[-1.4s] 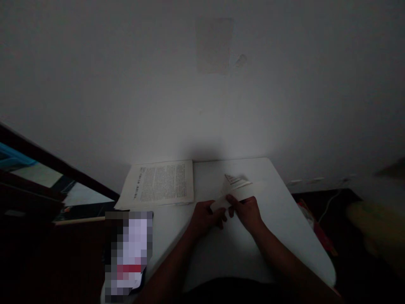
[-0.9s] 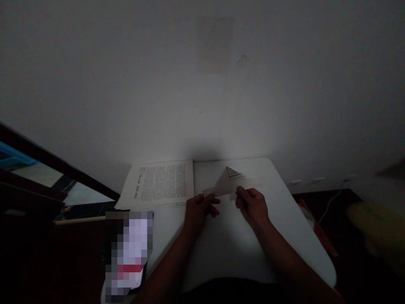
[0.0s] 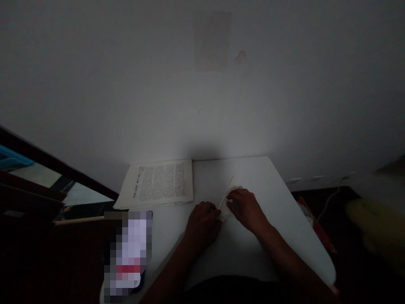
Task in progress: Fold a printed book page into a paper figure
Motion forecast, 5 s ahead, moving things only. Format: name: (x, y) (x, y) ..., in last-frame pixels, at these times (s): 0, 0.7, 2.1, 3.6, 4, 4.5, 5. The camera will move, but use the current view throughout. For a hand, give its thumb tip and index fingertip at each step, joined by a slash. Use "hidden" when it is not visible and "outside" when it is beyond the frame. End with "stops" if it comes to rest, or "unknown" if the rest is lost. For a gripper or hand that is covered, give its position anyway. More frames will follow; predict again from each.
left hand: (217, 222)/(222, 213) (219, 215)/(218, 217) (214, 219)/(211, 219) (234, 180)/(228, 180) (235, 177)/(231, 178) (227, 197)/(231, 190) (229, 192)/(233, 187)
right hand: (229, 202)/(227, 200) (225, 211)/(221, 213) (227, 214)/(224, 209) (230, 214)/(227, 214) (229, 214)/(228, 215) (234, 212)/(227, 209) (238, 184)/(235, 177)

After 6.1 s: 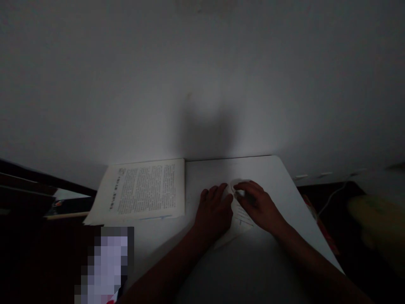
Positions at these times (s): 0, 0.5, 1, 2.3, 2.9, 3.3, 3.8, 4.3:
right hand: (239, 195)/(234, 188) (242, 201)/(233, 191) (245, 205)/(237, 190) (232, 184)/(235, 179) (229, 181)/(232, 177) (236, 189)/(239, 190) (242, 201)/(245, 202) (253, 219)/(251, 219)

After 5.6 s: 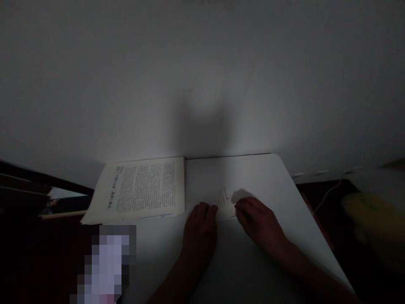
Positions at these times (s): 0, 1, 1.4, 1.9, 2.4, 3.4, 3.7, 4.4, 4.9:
folded printed book page: (222, 207) (228, 208) (228, 207) (229, 206) (231, 209) (226, 207) (226, 208) (222, 200) (220, 191)
left hand: (210, 217)/(216, 213) (223, 208)/(224, 193) (223, 204)/(224, 189) (222, 206)/(224, 188) (221, 206)/(223, 188) (219, 198)/(224, 186) (216, 198)/(221, 187) (209, 201)/(214, 201) (207, 201)/(211, 199)
right hand: (240, 211)/(234, 208) (233, 209)/(230, 202) (231, 205)/(225, 192) (233, 210)/(230, 197) (241, 215)/(240, 198) (231, 199)/(237, 201) (222, 194)/(235, 198) (230, 209)/(228, 190) (229, 203)/(228, 176)

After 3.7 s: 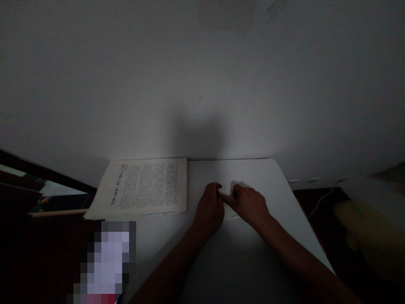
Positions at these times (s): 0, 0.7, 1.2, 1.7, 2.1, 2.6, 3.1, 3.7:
folded printed book page: (227, 207) (223, 199) (222, 191) (223, 188) (222, 186) (221, 183) (226, 180) (225, 187)
left hand: (217, 198)/(223, 187) (211, 200)/(216, 200) (209, 199)/(214, 197) (210, 197)/(215, 191) (209, 193)/(213, 183) (211, 189)/(209, 176) (209, 190)/(205, 184) (213, 192)/(212, 180)
right hand: (223, 194)/(236, 199) (231, 209)/(229, 190) (230, 203)/(229, 177) (227, 201)/(226, 176) (226, 198)/(226, 176) (226, 194)/(228, 177) (233, 186)/(230, 181) (238, 183)/(236, 180)

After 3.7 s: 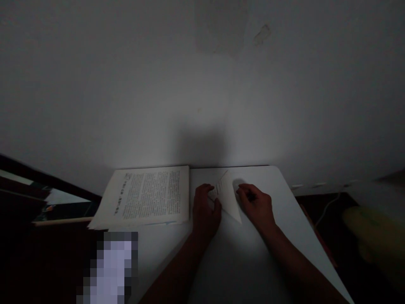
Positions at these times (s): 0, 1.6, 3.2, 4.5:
folded printed book page: (227, 194) (235, 213) (219, 191) (214, 187)
left hand: (216, 200)/(214, 188) (218, 197)/(221, 194) (209, 189)/(206, 187) (220, 197)/(216, 188)
right hand: (240, 191)/(239, 187) (262, 202)/(242, 179) (241, 195)/(243, 186) (232, 201)/(233, 196)

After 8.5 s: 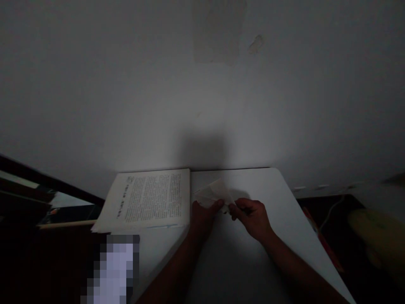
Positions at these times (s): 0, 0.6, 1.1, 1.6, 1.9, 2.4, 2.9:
folded printed book page: (215, 193) (215, 195) (215, 198) (218, 200) (222, 201) (226, 200) (230, 190)
left hand: (223, 202)/(217, 196) (226, 203)/(218, 198) (226, 204)/(219, 199) (227, 207)/(220, 201) (230, 211)/(222, 206) (231, 210)/(225, 204) (232, 207)/(235, 215)
right hand: (229, 208)/(232, 216) (230, 208)/(231, 214) (231, 205)/(231, 208) (232, 203)/(233, 208) (234, 201)/(234, 204) (240, 196)/(243, 199) (246, 193)/(247, 194)

